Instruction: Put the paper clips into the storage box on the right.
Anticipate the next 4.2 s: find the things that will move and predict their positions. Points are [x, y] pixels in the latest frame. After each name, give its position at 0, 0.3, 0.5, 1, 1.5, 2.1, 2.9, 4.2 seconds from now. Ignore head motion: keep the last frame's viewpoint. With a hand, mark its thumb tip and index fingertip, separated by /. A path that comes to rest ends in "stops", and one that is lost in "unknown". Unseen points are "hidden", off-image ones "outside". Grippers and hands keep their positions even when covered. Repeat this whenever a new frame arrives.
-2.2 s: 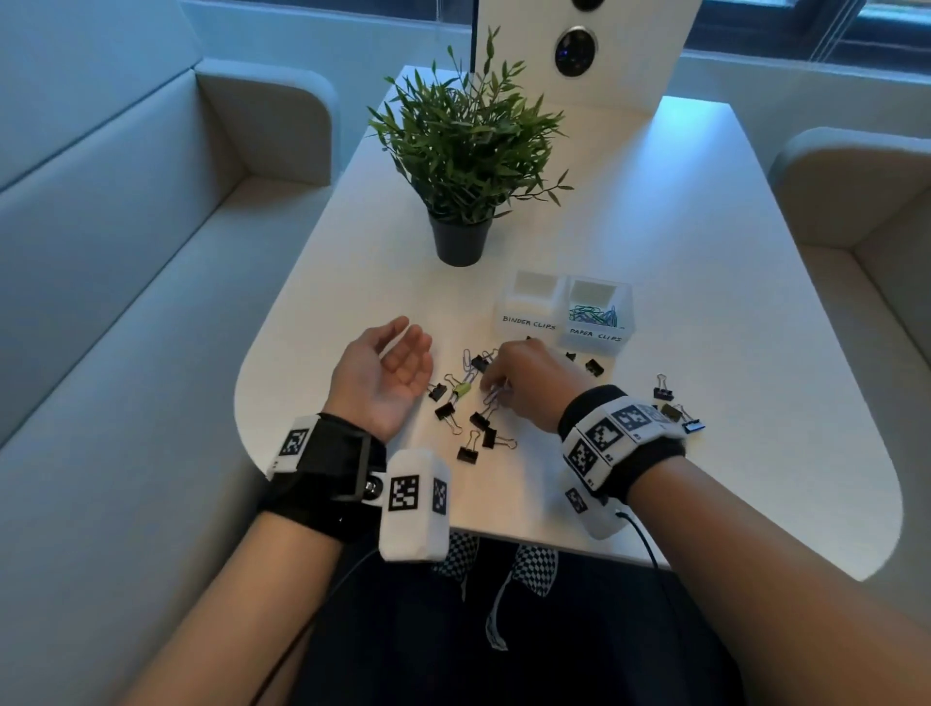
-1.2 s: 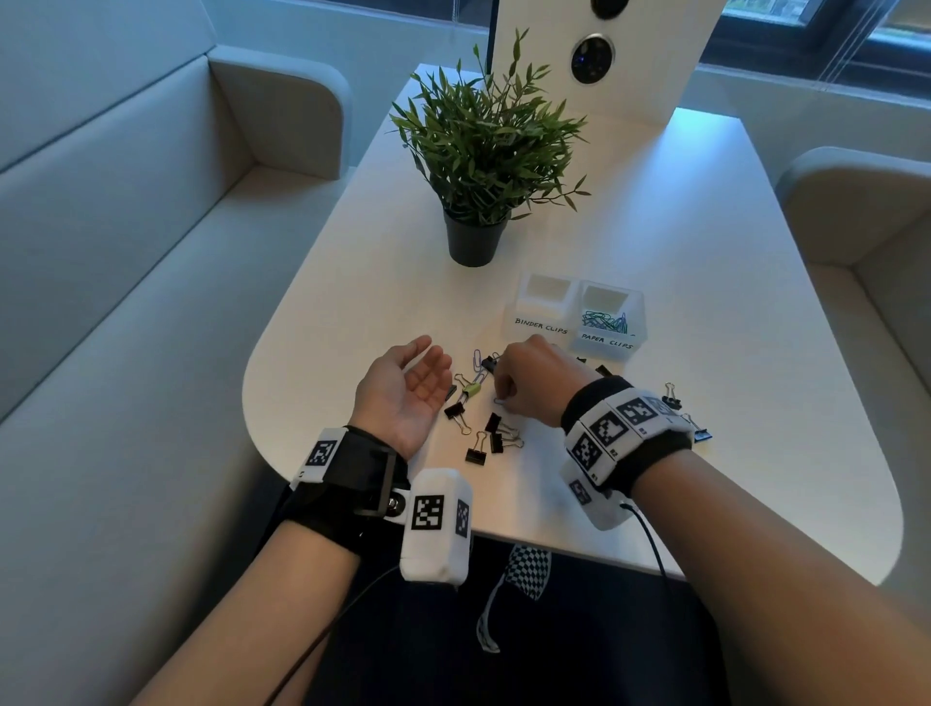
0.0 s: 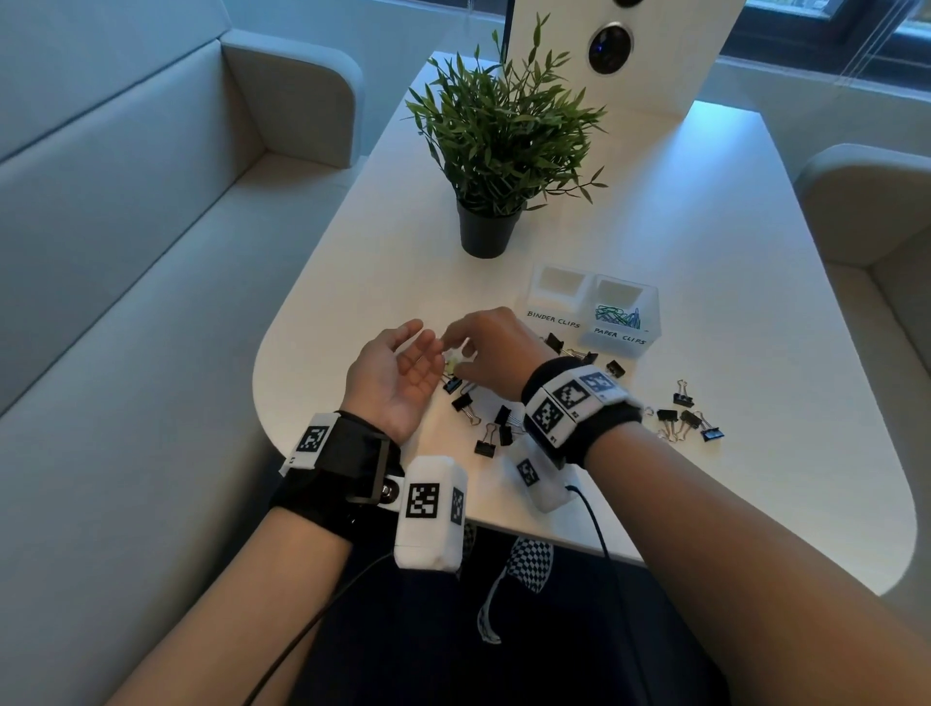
bunch of blue and white paper clips: hidden hidden hidden hidden hidden hidden [433, 365] [465, 368]
left hand: [413, 329]/[425, 324] [416, 329]/[430, 324] [419, 331]/[434, 324] [412, 330]/[424, 324] [417, 333]/[431, 326] [431, 322]/[469, 318] [434, 345]/[447, 334] [451, 336]/[462, 349]
right hand: [456, 361]/[442, 349] [493, 372]/[482, 382] [495, 373]/[483, 374] [476, 372]/[467, 379] [472, 382]/[464, 380] [458, 323]/[449, 313] [486, 347]/[479, 353] [520, 405]/[525, 401]

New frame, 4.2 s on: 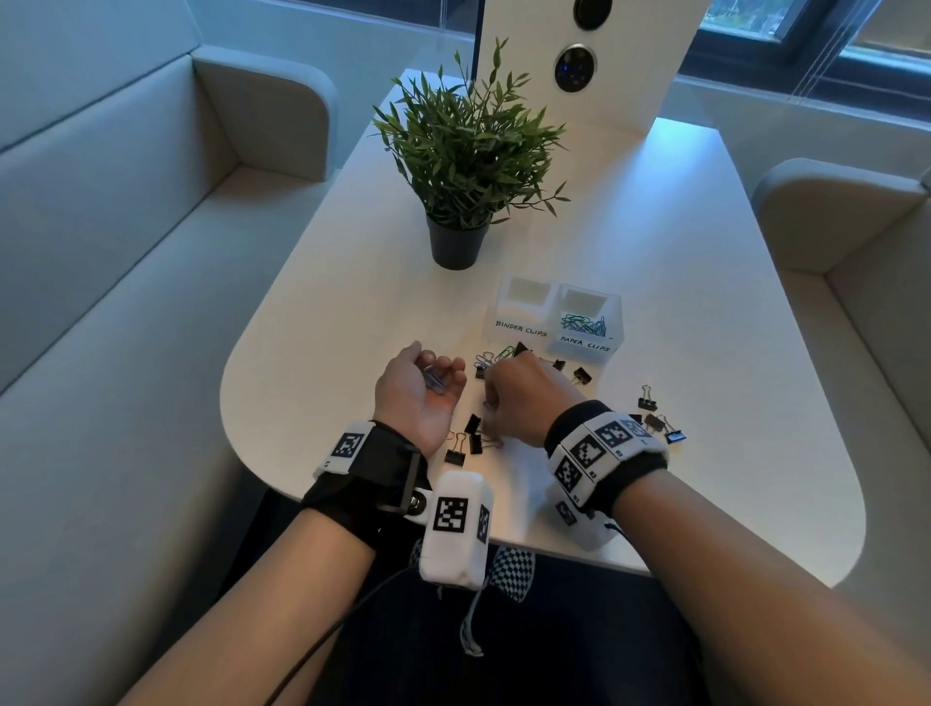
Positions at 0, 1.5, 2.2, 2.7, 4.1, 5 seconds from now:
bunch of blue and white paper clips: [433, 378] [430, 377] [433, 383] [435, 382] [440, 383] [451, 387]
left hand: [420, 346]/[430, 359] [420, 345]/[440, 345] [425, 350]/[443, 351] [431, 349]/[445, 350] [436, 359]/[452, 354] [438, 350]/[460, 352]
right hand: [489, 414]/[494, 410] [482, 367]/[469, 350] [477, 405]/[482, 398] [486, 389]/[476, 384] [502, 376]/[497, 372] [455, 363]/[462, 362]

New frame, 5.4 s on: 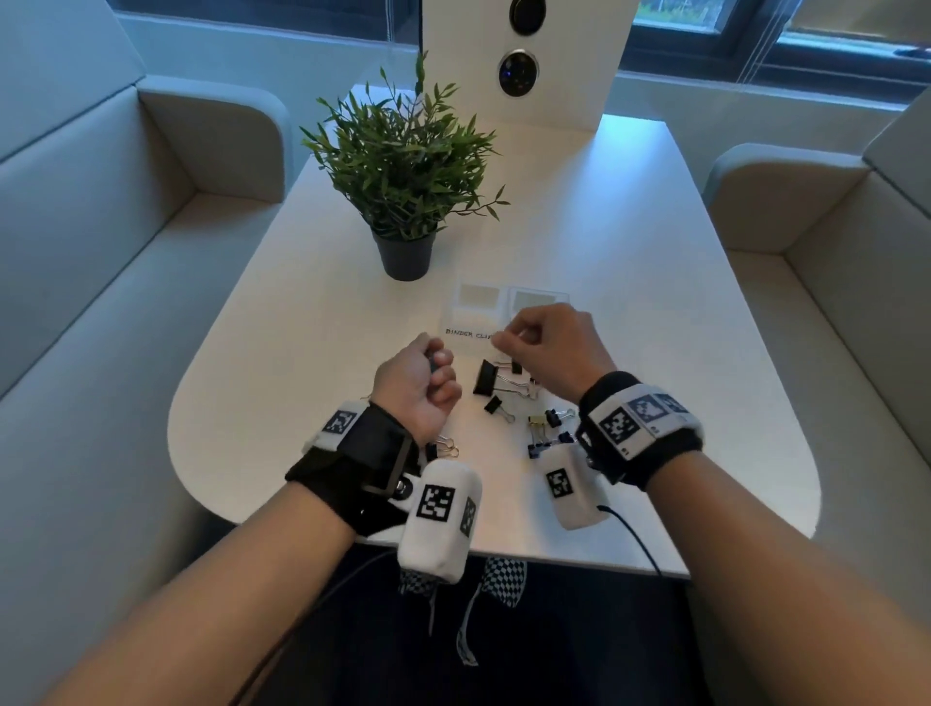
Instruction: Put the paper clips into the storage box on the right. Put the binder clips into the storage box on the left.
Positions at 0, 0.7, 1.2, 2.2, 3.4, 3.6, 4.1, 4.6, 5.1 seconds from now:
large black binder clip: [486, 378] [486, 378] [486, 378] [486, 378] [461, 388] [462, 387] [466, 370] [448, 354] [465, 290]
lime green binder clip: hidden hidden hidden [381, 392] [440, 398] [438, 398] [433, 396] stops
medium black binder clip: hidden [537, 451] [537, 451] [537, 451] [493, 455] [485, 457] stops
gold binder clip: [537, 422] [537, 422] [537, 422] [537, 422] [479, 423] stops
black binder clip: [431, 454] [431, 454] [431, 454] [431, 454] [458, 440] [451, 444] stops
black binder clip: [427, 434] [427, 434] [427, 434] [427, 434] [461, 422] stops
black binder clip: hidden hidden hidden [396, 433] [436, 426] stops
small black binder clip: hidden hidden hidden [397, 410] [448, 414] [447, 415] stops
black binder clip: hidden hidden hidden [410, 397] [445, 384] stops
small black binder clip: [538, 377] [538, 377] [538, 377] [538, 377] [508, 386] [507, 387] [493, 367] stops
small black binder clip: hidden [543, 420] [543, 420] [543, 420] [496, 419] stops
black binder clip: hidden hidden hidden [554, 408] [515, 403] stops
black binder clip: hidden hidden hidden [565, 454] [527, 450] stops
left hand: [427, 336]/[439, 345] [548, 248]/[559, 271] [536, 237]/[554, 264] [365, 435]/[381, 375] [461, 452]/[459, 379] [465, 403]/[452, 351] [465, 402]/[476, 363] [460, 359]/[467, 354] [463, 285]/[470, 276]
right hand: [493, 330]/[502, 346] [585, 364]/[587, 378] [589, 368]/[589, 380] [568, 420]/[560, 374] [527, 426]/[492, 362] [512, 425]/[506, 375] [517, 401]/[507, 380] [484, 290]/[477, 285] [519, 360]/[516, 348]

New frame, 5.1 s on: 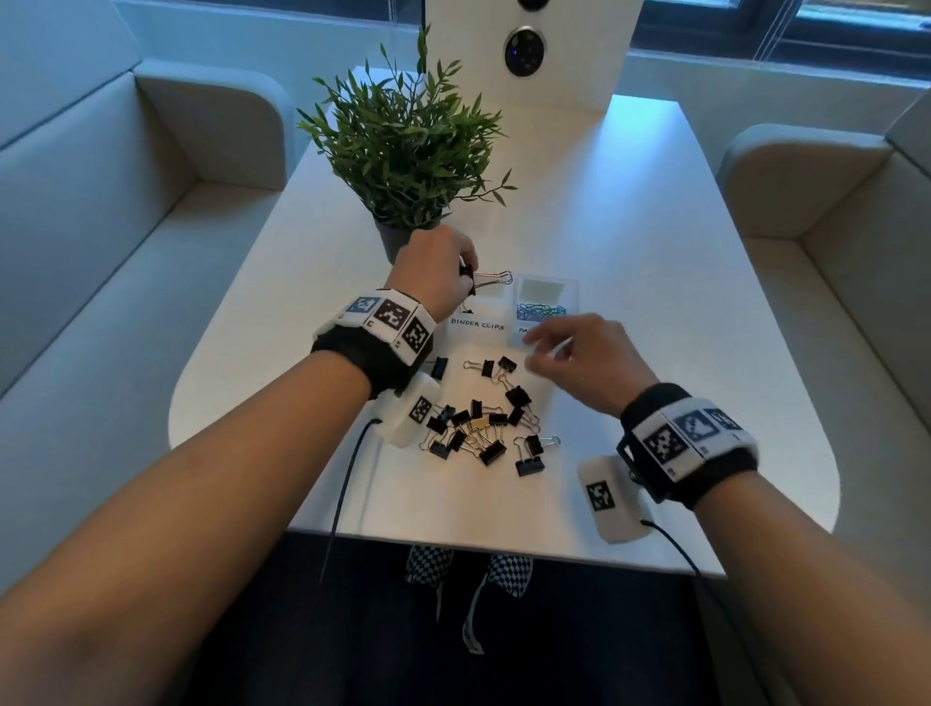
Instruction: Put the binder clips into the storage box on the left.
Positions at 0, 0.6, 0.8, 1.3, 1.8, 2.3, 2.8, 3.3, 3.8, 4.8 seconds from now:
large black binder clip: [471, 280] [461, 303] stops
lime green binder clip: [433, 388] [433, 388] [433, 388] [433, 388] [433, 388] [436, 387] [459, 349] [483, 308] stops
black binder clip: [439, 368] [439, 368] [436, 362] [455, 330] hidden hidden hidden hidden hidden hidden
small black binder clip: [487, 368] [487, 368] [487, 368] [487, 368] [487, 368] [481, 377] [485, 348] hidden hidden hidden
black binder clip: [518, 396] [508, 379] [502, 307] [499, 307] [497, 307] [495, 307] hidden hidden hidden hidden
left hand: [469, 274]/[477, 265] [437, 361]/[441, 331] [446, 377]/[451, 348] [472, 345]/[469, 328] [441, 347]/[460, 319] [430, 384]/[447, 387] [485, 297]/[499, 290] [426, 332]/[444, 329] [441, 411]/[477, 404] [407, 423]/[414, 426]
right hand: [528, 352]/[524, 340] [504, 383]/[502, 367] [497, 310]/[498, 302] [505, 285]/[509, 278] [500, 319]/[490, 306] [478, 376]/[468, 378] [480, 354]/[473, 343] [489, 281]/[492, 263] [493, 380]/[476, 379] [474, 410]/[469, 402]

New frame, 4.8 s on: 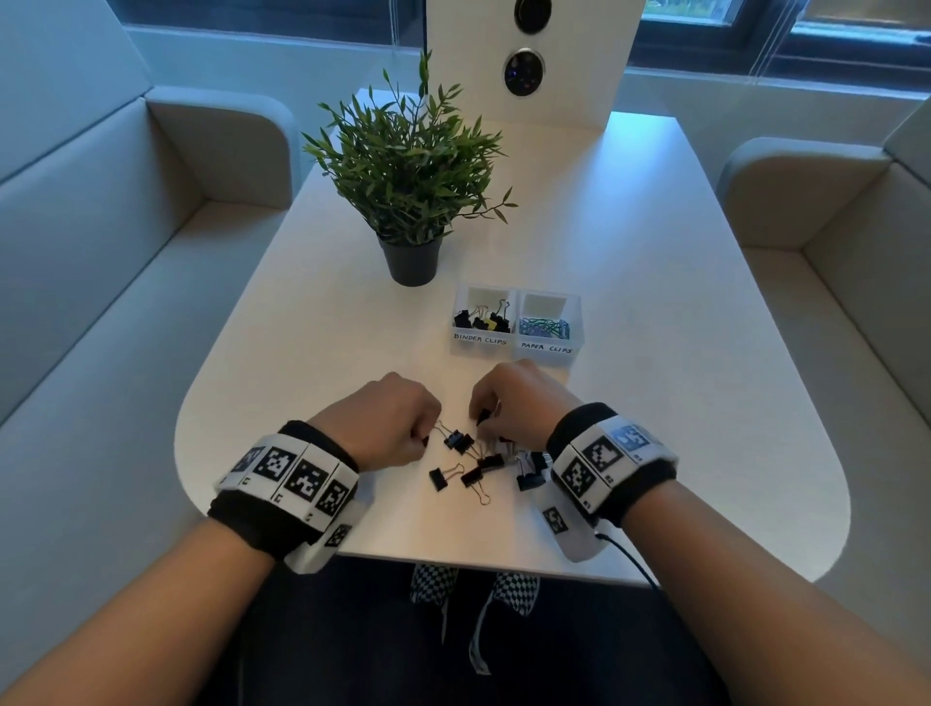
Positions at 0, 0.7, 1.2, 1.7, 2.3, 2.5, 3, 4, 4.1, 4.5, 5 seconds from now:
medium black binder clip: [492, 463] [492, 463] hidden hidden [492, 390] [490, 386] [487, 393] [495, 373] [500, 333] hidden hidden
gold binder clip: [483, 437] [483, 437] hidden hidden [489, 359] [488, 356] [485, 370] [458, 385] [460, 388] [470, 372] hidden
black binder clip: [463, 444] [463, 444] [463, 444] [452, 432] [453, 408] hidden hidden hidden hidden hidden hidden
black binder clip: [425, 440] [434, 422] hidden hidden hidden hidden hidden hidden hidden hidden hidden
left hand: [411, 439]/[417, 442] [429, 427]/[441, 435] [479, 301]/[490, 282] [457, 428]/[466, 416] [471, 415]/[468, 400] [472, 364]/[467, 355] [479, 371]/[488, 333] [470, 386]/[470, 371] [469, 390]/[470, 375] [480, 367]/[483, 353] [488, 300]/[492, 298]
right hand: [477, 425]/[472, 417] [482, 300]/[485, 274] [475, 421]/[472, 418] [482, 395]/[475, 392] [487, 353]/[487, 353] [487, 350]/[487, 350] [491, 365]/[491, 367] [491, 384]/[505, 379] [494, 347]/[507, 339] [523, 333]/[526, 321] [507, 417]/[510, 401]

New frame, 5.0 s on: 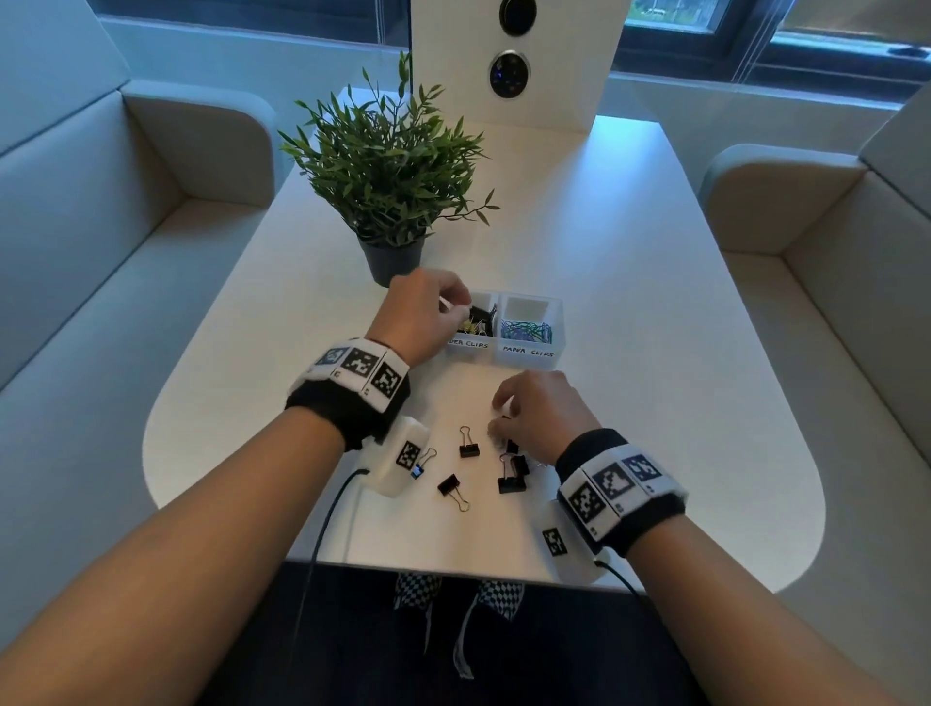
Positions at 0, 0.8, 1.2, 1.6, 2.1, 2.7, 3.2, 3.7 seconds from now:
dark blue binder clip: [511, 483] [511, 483] [511, 483] [511, 483] [511, 483] [511, 483] [511, 483] [493, 435]
black binder clip: [416, 470] [429, 373] hidden hidden hidden hidden hidden hidden
small black binder clip: [468, 450] [468, 450] [468, 450] [472, 439] [462, 292] hidden hidden hidden
black binder clip: [505, 422] [488, 353] hidden hidden hidden hidden hidden hidden
black binder clip: [512, 445] [512, 445] [512, 439] [481, 324] hidden hidden hidden hidden
black binder clip: [519, 464] [519, 464] [519, 464] [519, 464] [519, 464] [499, 362] hidden hidden
left hand: [469, 303]/[473, 301] [442, 383]/[449, 373] [475, 369]/[489, 341] [472, 442]/[476, 442] [478, 302]/[478, 292] [455, 498]/[481, 494] [453, 364]/[456, 359] [457, 303]/[456, 303]
right hand: [488, 421]/[492, 405] [480, 352]/[475, 344] [496, 454]/[489, 425] [479, 329]/[474, 322] [515, 435]/[501, 402] [497, 369]/[491, 362] [488, 451]/[483, 416] [481, 443]/[480, 437]

